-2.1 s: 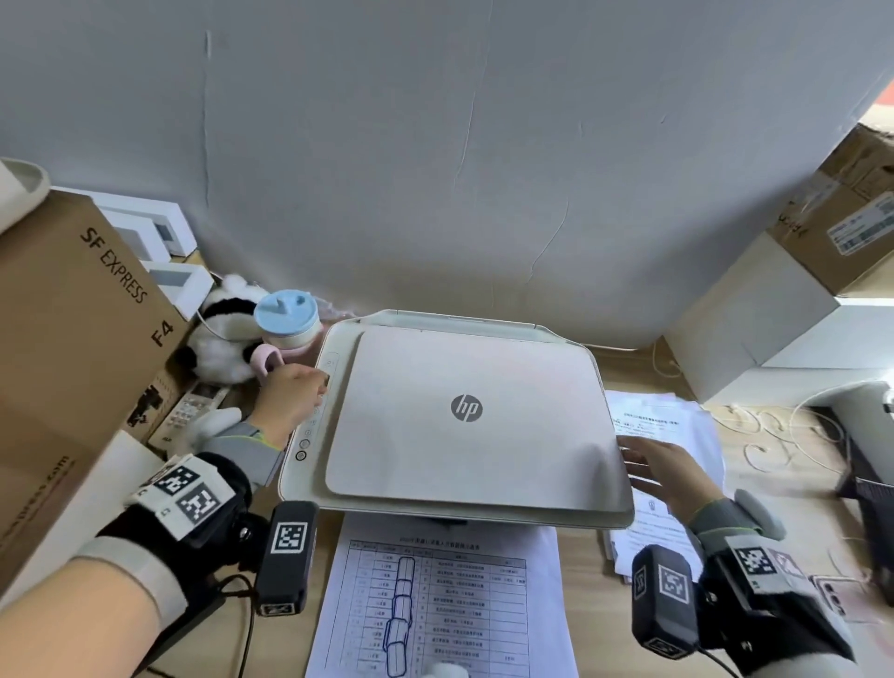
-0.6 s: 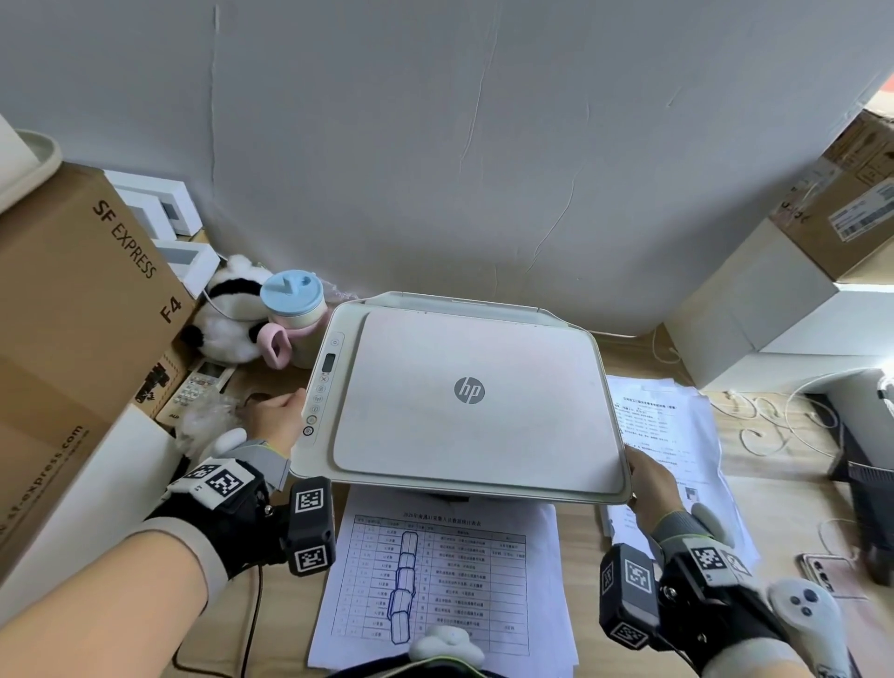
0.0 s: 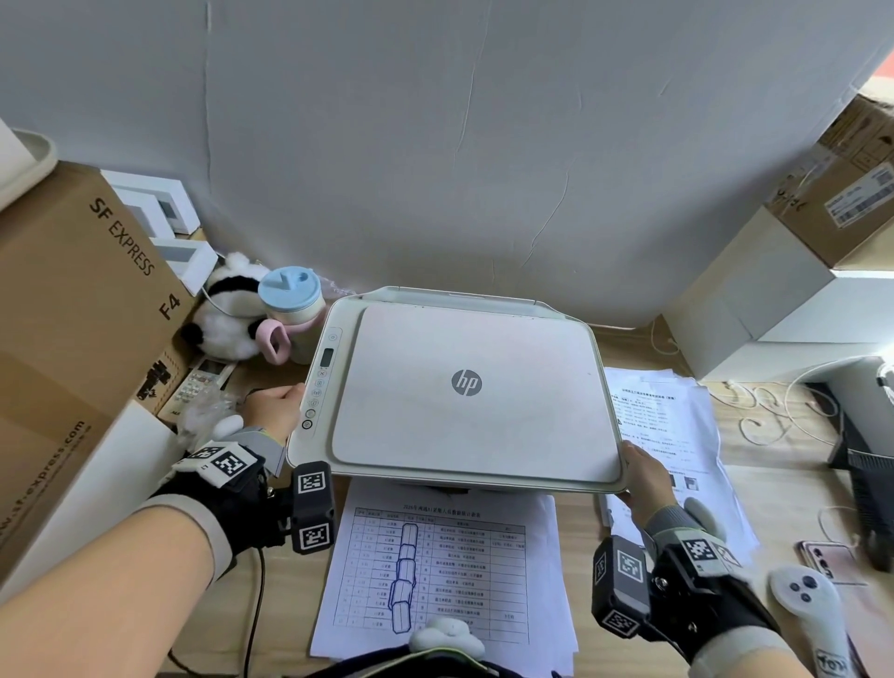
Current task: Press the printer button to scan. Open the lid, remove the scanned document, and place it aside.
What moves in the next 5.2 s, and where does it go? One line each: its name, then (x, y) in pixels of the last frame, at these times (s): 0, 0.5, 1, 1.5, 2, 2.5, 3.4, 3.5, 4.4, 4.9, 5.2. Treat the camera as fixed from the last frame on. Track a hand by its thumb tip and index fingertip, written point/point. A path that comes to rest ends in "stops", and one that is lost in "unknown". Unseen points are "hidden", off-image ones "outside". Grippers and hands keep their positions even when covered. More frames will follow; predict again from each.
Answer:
white HP scanner lid: (471, 390) (471, 390) (471, 390) (471, 390) (471, 390) (473, 383) (496, 222) stops
printed sheet with small pictures: hidden hidden hidden hidden hidden hidden (477, 257) (476, 263) (472, 376) (509, 389) (651, 378)
left hand: (302, 386)/(309, 403) (300, 385)/(308, 398) (300, 387)/(305, 404) (301, 386)/(308, 402) (300, 377)/(315, 373) (335, 375)/(336, 372) (365, 180)/(372, 188) (371, 189)/(377, 196) (374, 402)/(388, 390) (394, 383)/(410, 376) (434, 356)/(447, 349)
right hand: (620, 452)/(615, 458) (620, 454)/(617, 461) (620, 450)/(610, 457) (620, 449)/(611, 457) (619, 453)/(613, 457) (633, 440)/(615, 446) (650, 412)/(621, 410) (651, 412)/(622, 410) (599, 413)/(586, 410) (597, 424)/(599, 436) (695, 460)/(702, 476)

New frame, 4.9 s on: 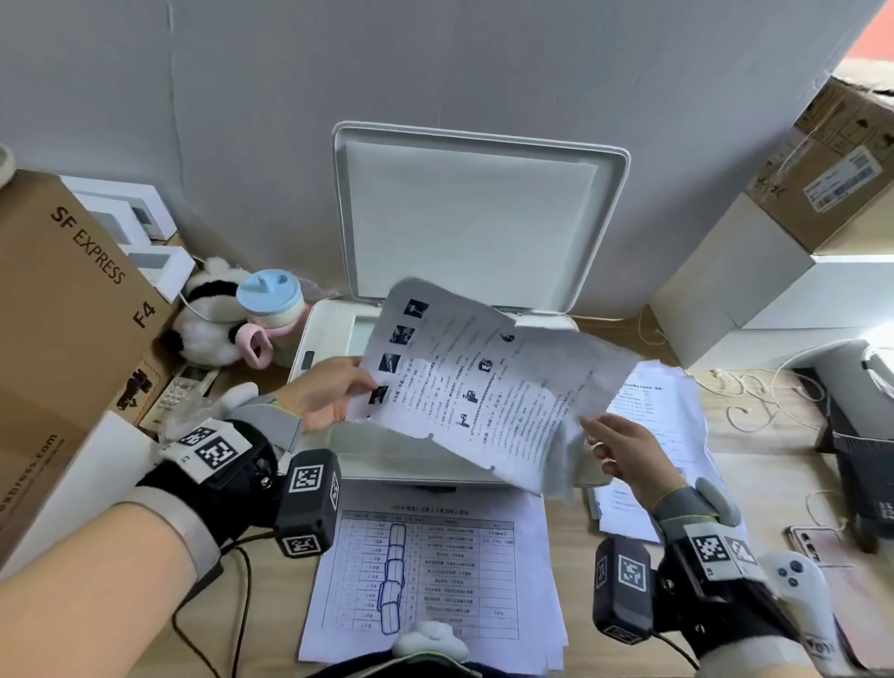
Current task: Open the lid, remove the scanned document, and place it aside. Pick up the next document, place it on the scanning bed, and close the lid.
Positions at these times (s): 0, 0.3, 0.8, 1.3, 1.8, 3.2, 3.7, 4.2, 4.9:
printed sheet with small pictures: (489, 387) (632, 372) (666, 439) (650, 416) stops
table sheet with blue pen marks: (432, 572) (432, 572) (432, 572) (432, 572) (432, 572) (486, 495) (461, 394) (456, 381) (456, 389)
left hand: (376, 384)/(392, 377) (415, 356)/(429, 348) (408, 374)/(424, 367) (416, 408)/(423, 429) (347, 513)/(357, 527) (377, 446)/(396, 433) (346, 365)/(349, 363) (343, 357)/(344, 361) (350, 369)/(338, 370)
right hand: (582, 419)/(583, 431) (680, 452)/(687, 468) (682, 529)/(681, 523) (636, 534)/(627, 537) (551, 548)/(544, 556) (618, 486)/(609, 488) (565, 405)/(570, 417) (549, 379)/(553, 395) (547, 388)/(562, 403)

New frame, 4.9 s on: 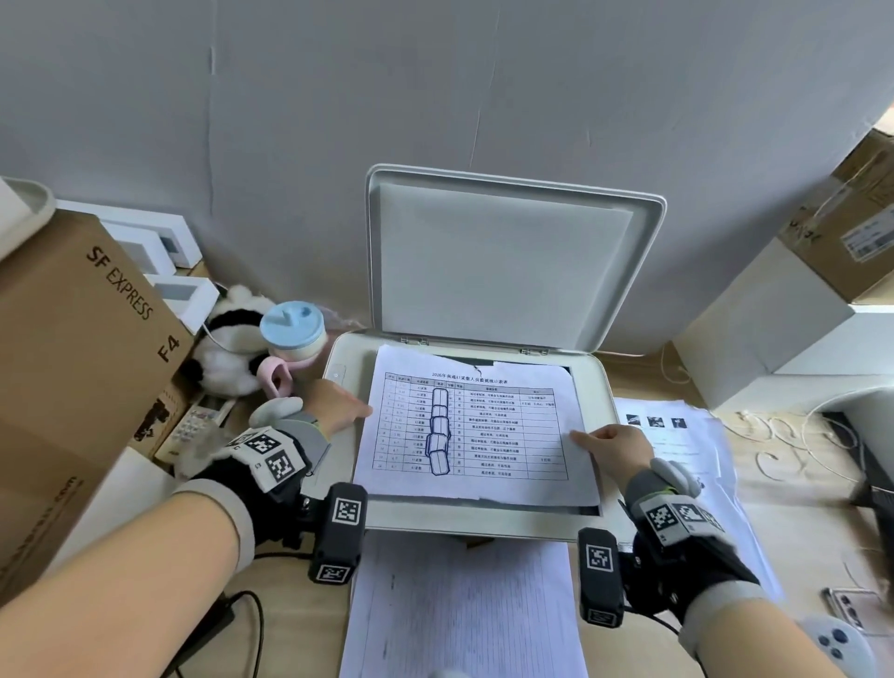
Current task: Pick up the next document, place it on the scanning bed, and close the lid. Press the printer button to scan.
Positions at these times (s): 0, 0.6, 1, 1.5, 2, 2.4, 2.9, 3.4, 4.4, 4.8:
white HP scanner lid: (507, 260) (507, 260) (502, 262) (487, 404) (479, 431) stops
left hand: (371, 407)/(357, 408) (366, 377)/(358, 375) (357, 213)/(374, 218) (354, 378)/(355, 375) (354, 411)/(359, 413) (318, 430)/(318, 433) (317, 424)/(319, 426) (308, 425)/(317, 434) (304, 420)/(306, 428) (303, 420)/(305, 428)
right hand: (573, 433)/(590, 451) (585, 426)/(604, 442) (639, 416)/(628, 424) (631, 414)/(621, 422) (635, 453)/(627, 452) (632, 465)/(614, 471) (636, 467)/(619, 474) (637, 481)/(620, 483) (634, 483)/(616, 493) (636, 481)/(620, 485)

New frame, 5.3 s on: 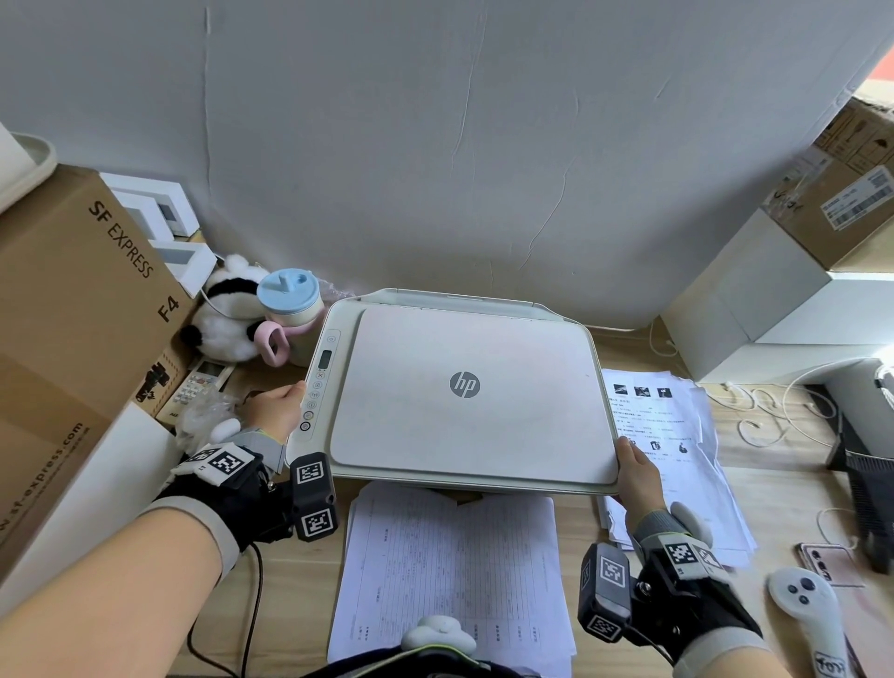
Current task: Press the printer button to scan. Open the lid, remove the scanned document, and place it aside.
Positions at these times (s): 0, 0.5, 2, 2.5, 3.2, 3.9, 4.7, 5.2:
white HP scanner lid: (469, 391) (469, 391) (481, 344) (493, 227) stops
table sheet with blue pen marks: (464, 438) (464, 438) (464, 438) (464, 438) (487, 257) (494, 259) (489, 409) (712, 385)
left hand: (300, 384)/(302, 392) (301, 383)/(303, 392) (333, 308)/(345, 311) (356, 177)/(369, 190) (402, 282)/(386, 264) (398, 274)/(396, 263) (394, 396)/(412, 367) (389, 378)/(401, 363)
right hand: (619, 438)/(602, 439) (619, 438)/(603, 439) (645, 442)/(615, 449) (631, 427)/(615, 421) (631, 404)/(614, 395) (578, 296)/(581, 286) (579, 426)/(580, 444) (704, 490)/(699, 487)

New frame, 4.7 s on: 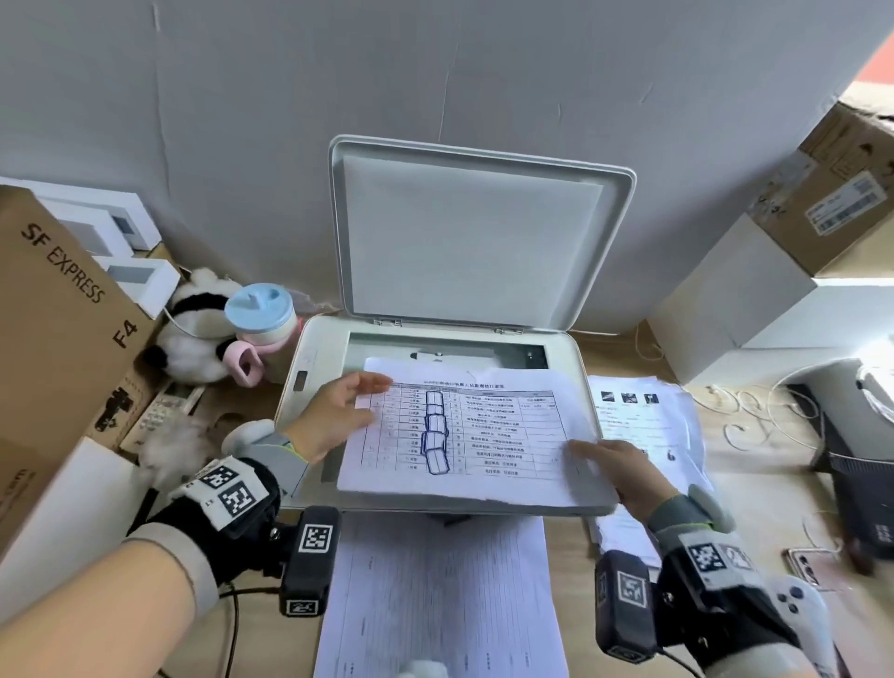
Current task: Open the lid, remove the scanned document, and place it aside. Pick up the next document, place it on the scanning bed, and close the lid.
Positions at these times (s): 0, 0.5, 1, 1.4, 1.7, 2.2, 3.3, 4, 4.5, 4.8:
table sheet with blue pen marks: (474, 436) (705, 401) (680, 438) (652, 480) stops
densely printed form with torn edge: (441, 598) (441, 598) (441, 598) (441, 598) (441, 598) (445, 605) (443, 418) (447, 404) (443, 413) (443, 413)
left hand: (374, 420)/(392, 389) (367, 402)/(380, 385) (353, 472)/(367, 478) (330, 559)/(341, 568) (333, 578)/(332, 580) (349, 604)/(354, 593) (341, 390)/(325, 403) (349, 391)/(335, 395) (341, 271)/(314, 219) (320, 226)/(329, 202)
right hand: (567, 444)/(568, 461) (694, 504)/(689, 500) unknown

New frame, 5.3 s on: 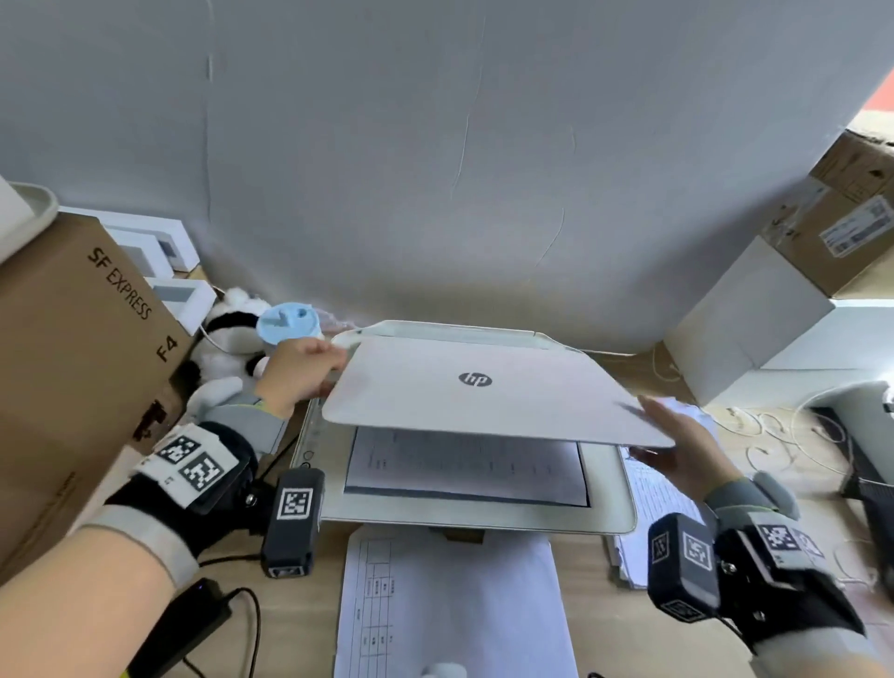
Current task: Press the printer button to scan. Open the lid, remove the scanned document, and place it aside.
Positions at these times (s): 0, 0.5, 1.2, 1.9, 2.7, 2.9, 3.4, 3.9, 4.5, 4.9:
white HP scanner lid: (483, 386) (473, 426) stops
left hand: (352, 357)/(348, 360) (314, 412)/(314, 400) (308, 423)/(308, 443) (301, 421)/(310, 439) (303, 420)/(308, 426) (302, 422)/(307, 431) (302, 421)/(304, 424) (303, 420)/(306, 424) (309, 414)/(305, 421) (334, 419)/(338, 422)
right hand: (636, 398)/(626, 403) (642, 453)/(626, 461) (631, 469)/(615, 474) (626, 472)/(614, 466) (625, 471)/(610, 471) (624, 473)/(609, 472) (626, 475)/(612, 487) stops

